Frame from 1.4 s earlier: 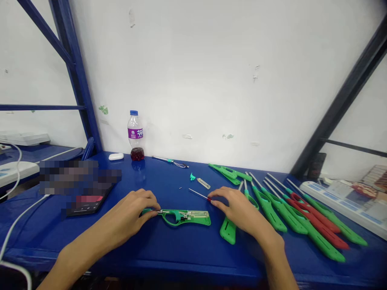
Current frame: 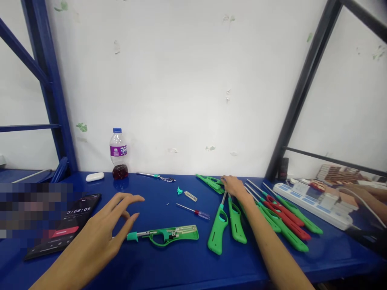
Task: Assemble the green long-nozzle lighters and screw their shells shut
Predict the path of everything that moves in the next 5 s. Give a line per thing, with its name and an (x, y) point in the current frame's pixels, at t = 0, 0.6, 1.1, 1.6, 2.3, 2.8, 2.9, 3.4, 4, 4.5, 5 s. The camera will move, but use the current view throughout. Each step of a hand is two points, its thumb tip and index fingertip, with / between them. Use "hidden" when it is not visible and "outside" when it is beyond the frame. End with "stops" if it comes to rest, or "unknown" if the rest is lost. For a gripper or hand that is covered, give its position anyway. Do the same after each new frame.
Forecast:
green lighter shell half: (221, 180) (219, 167) (206, 195) (184, 213) (175, 231) (174, 233) (174, 234) (174, 235) (174, 236) (176, 236) (178, 232)
left hand: (138, 213)/(142, 200) (142, 216)/(144, 210) (144, 220)/(146, 214) (144, 217)/(148, 200) (147, 230)/(153, 230) (146, 235)/(152, 235) (145, 235)/(152, 235) (146, 234)/(153, 234) (148, 230)/(148, 243) (147, 228)/(147, 243) (150, 231)/(163, 220)
right hand: (220, 185)/(221, 180) (219, 169)/(216, 169) (214, 201)/(203, 199) (193, 226)/(192, 211) (182, 237)/(178, 225) (181, 239)/(178, 225) (180, 239)/(177, 226) (180, 236)/(178, 227) (183, 236)/(178, 230) (181, 239)/(180, 231) (172, 245)/(174, 232)

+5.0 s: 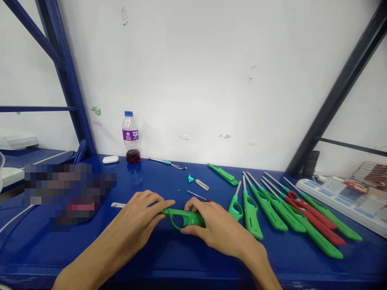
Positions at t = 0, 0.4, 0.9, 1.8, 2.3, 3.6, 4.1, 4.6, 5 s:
green long-nozzle lighter: (181, 217) (187, 213) (192, 218) (193, 222) (202, 215) (217, 231) (215, 230) (206, 223) (211, 207)
green lighter shell half: (189, 217) (195, 214) (200, 218) (200, 223) (210, 213) (224, 229) (222, 229) (217, 223) (217, 209)
left hand: (160, 214)/(174, 205) (151, 203)/(159, 206) (169, 215)/(165, 221) (170, 217)/(180, 213) (177, 220)/(179, 197) (185, 243)/(185, 257) (174, 243)/(184, 251) (171, 213)/(183, 212) (158, 197)/(165, 173)
right hand: (182, 229)/(185, 217) (187, 225)/(189, 213) (188, 224)/(184, 212) (188, 212)/(181, 215) (210, 214)/(205, 205) (214, 213)/(216, 227) (211, 211)/(213, 223) (231, 243)/(202, 204) (221, 228)/(196, 190)

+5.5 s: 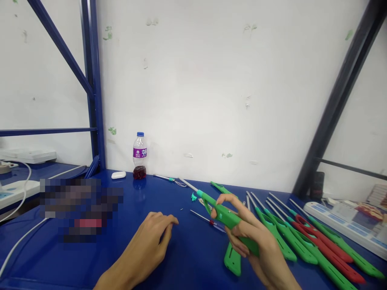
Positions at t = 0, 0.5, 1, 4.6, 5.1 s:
green long-nozzle lighter: (224, 215) (228, 216) (225, 212) (209, 213) (278, 212)
green lighter shell half: (229, 218) (235, 221) (231, 217) (212, 217) (287, 217)
left hand: (171, 223)/(180, 225) (173, 225)/(180, 230) (173, 229)/(181, 231) (173, 235)/(182, 242) (174, 236)/(182, 243)
right hand: (230, 227)/(218, 205) (232, 232)/(220, 206) (228, 231)/(218, 192) (206, 223)/(202, 209) (296, 224)/(293, 211)

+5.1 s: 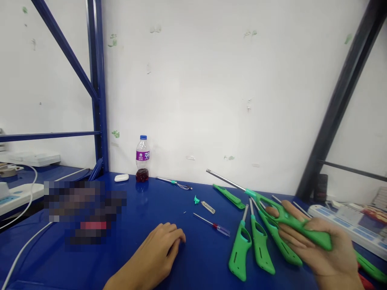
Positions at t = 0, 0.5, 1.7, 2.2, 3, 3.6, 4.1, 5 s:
green long-nozzle lighter: (283, 216) hidden (277, 214) (281, 218) (269, 209) (255, 208) stops
green lighter shell half: (291, 221) hidden (285, 218) (290, 223) (276, 214) (262, 211) stops

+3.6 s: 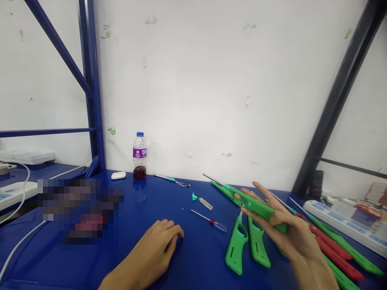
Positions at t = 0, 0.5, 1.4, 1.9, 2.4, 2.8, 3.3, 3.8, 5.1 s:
green long-nozzle lighter: (252, 204) (254, 205) (251, 206) (251, 206) (250, 206) (249, 206) (253, 206) (245, 216) (240, 224)
green lighter shell half: (259, 207) (261, 208) (259, 208) (258, 209) (257, 209) (258, 209) (262, 210) (255, 220) (250, 227)
left hand: (177, 234)/(184, 241) (177, 234)/(184, 242) (176, 233)/(184, 242) (179, 236)/(186, 222) (183, 246)/(181, 207) (187, 253)/(182, 212) (189, 253)/(183, 219) (174, 218)/(175, 200) (167, 222)/(170, 197)
right hand: (269, 218)/(254, 183) (270, 217)/(255, 180) (270, 216)/(253, 180) (266, 214)/(251, 180) (265, 215)/(251, 184) (270, 216)/(251, 184) (279, 217)/(258, 185) (274, 231)/(250, 197) (270, 243)/(242, 202)

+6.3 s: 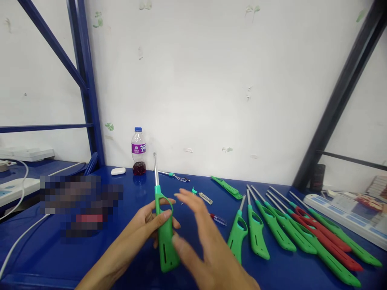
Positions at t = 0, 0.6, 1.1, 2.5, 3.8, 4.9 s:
green long-nozzle lighter: (164, 224) (157, 234) (159, 233) (160, 233) (161, 234) (157, 227)
green lighter shell half: (167, 236) (152, 249) (155, 247) (156, 247) (156, 249) (155, 236)
small screwdriver with red and clear handle: (214, 217) (208, 211) (200, 209) (202, 204) (205, 213) (209, 233)
tiny screw: (182, 203) (182, 203) (182, 203) (185, 203) hidden (180, 247)
left hand: (175, 208)/(174, 201) (166, 211)/(163, 211) (159, 215)/(160, 212) (160, 215)/(161, 212) (160, 215)/(161, 211) (164, 217)/(172, 215)
right hand: (177, 241)/(174, 198) (215, 213)/(215, 216) (206, 210)/(205, 211) (208, 204)/(208, 207) (213, 213)/(215, 221) (220, 232)/(218, 235)

